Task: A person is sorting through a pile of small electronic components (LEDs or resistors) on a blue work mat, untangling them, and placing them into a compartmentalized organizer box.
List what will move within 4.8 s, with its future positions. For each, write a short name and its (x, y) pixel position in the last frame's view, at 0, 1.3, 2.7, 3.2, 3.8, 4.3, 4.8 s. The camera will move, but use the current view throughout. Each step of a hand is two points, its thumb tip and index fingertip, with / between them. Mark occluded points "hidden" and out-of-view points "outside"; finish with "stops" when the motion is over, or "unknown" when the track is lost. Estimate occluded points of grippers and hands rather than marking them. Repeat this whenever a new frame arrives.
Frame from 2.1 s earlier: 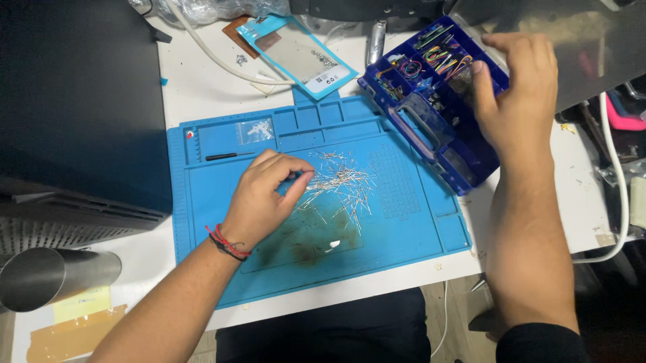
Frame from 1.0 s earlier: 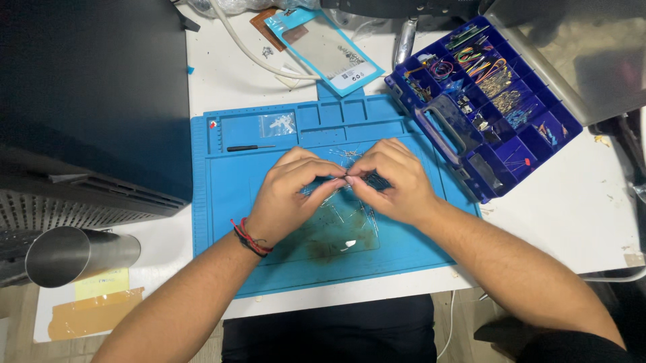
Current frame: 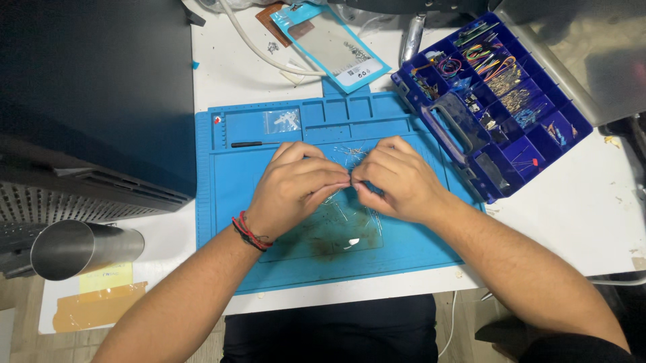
small resistor with thin leads: (351, 180) (352, 179) (351, 181) (352, 184) (352, 181) (354, 176) (376, 162)
left hand: (343, 182)/(347, 181) (346, 181)/(349, 180) (343, 182)/(348, 180) (344, 183)/(348, 183) (344, 181)/(346, 182) (342, 176)/(343, 176) (334, 168)/(339, 171)
right hand: (351, 182)/(356, 181) (355, 177)/(359, 177) (355, 179)/(356, 179) (354, 185)/(356, 183) (359, 180)/(360, 177) (367, 173)/(365, 173) (398, 155)/(390, 158)

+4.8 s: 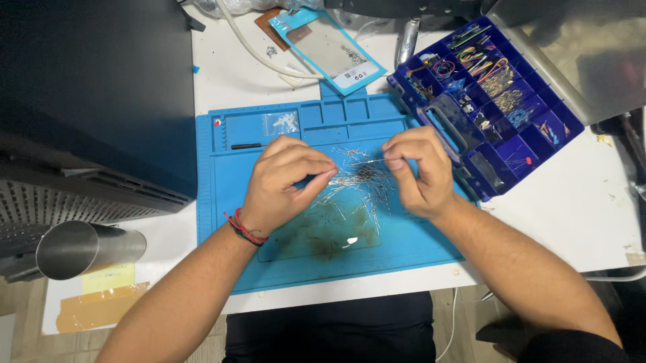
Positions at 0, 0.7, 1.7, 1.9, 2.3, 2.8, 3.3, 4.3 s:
pile of small wire-lead components: (353, 180) (353, 180) (353, 180) (353, 180) (376, 183) (345, 188) (342, 185) (356, 187)
left hand: (332, 168)/(337, 170) (339, 171)/(337, 173) (303, 160)/(328, 157) (323, 177)/(344, 145) (366, 219)/(374, 170) (334, 191)/(319, 185) (330, 190)/(325, 185) (346, 188)/(341, 177)
right hand: (394, 154)/(387, 157) (531, 69)/(532, 71) (396, 164)/(398, 159) (407, 175)/(405, 166) (401, 171)/(400, 169) (358, 180)/(351, 175) (355, 186)/(359, 180) (354, 179)/(347, 165)

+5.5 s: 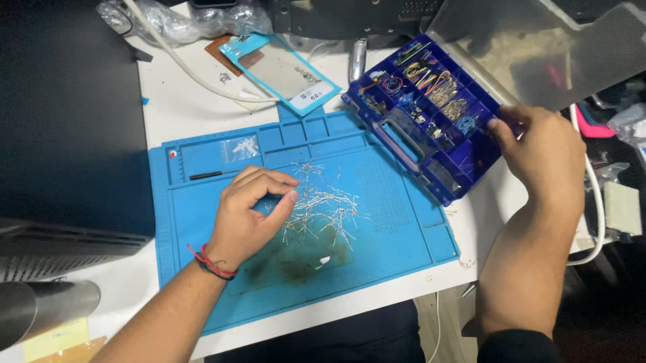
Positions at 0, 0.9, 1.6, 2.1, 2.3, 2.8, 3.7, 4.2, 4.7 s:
pile of small wire-lead components: (319, 205) (319, 205) (319, 205) (319, 205) (309, 207) (306, 207) (302, 220) stops
left hand: (295, 192)/(291, 198) (298, 199)/(297, 199) (298, 194)/(298, 197) (287, 199)/(293, 176) (295, 201)/(300, 176) (300, 199)/(296, 182) (298, 190)/(299, 185) (300, 190)/(303, 184) (298, 191)/(301, 189)
right hand: (491, 123)/(500, 115) (318, 185)/(316, 185) (501, 93)/(481, 84) (357, 163)/(352, 163) (326, 178)/(330, 169) (324, 183)/(327, 176) (304, 187)/(307, 185) (308, 185)/(311, 183) (309, 187)/(310, 188)

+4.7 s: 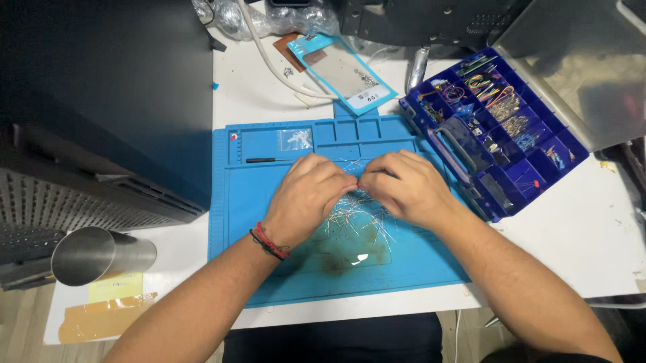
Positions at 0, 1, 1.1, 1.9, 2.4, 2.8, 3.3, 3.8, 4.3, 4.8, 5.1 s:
small resistor with thin leads: (358, 186) (363, 185) (363, 185) (362, 183) (361, 180) (362, 183) (364, 191) (366, 193) (371, 200) stops
left hand: (352, 184)/(355, 182) (356, 188)/(361, 186) (356, 187)/(361, 187) (352, 185)/(361, 181) (354, 182)/(357, 176) (353, 185)/(360, 181) (360, 190)/(361, 193) (363, 194)/(365, 188) (368, 206)/(362, 203) stops
right hand: (363, 182)/(364, 183) (368, 179)/(364, 181) (368, 179)/(364, 182) (362, 184)/(361, 174) (365, 183)/(365, 182) (362, 182)/(363, 180) (364, 188)/(365, 189) (365, 193)/(370, 192) (371, 199)/(374, 198) stops

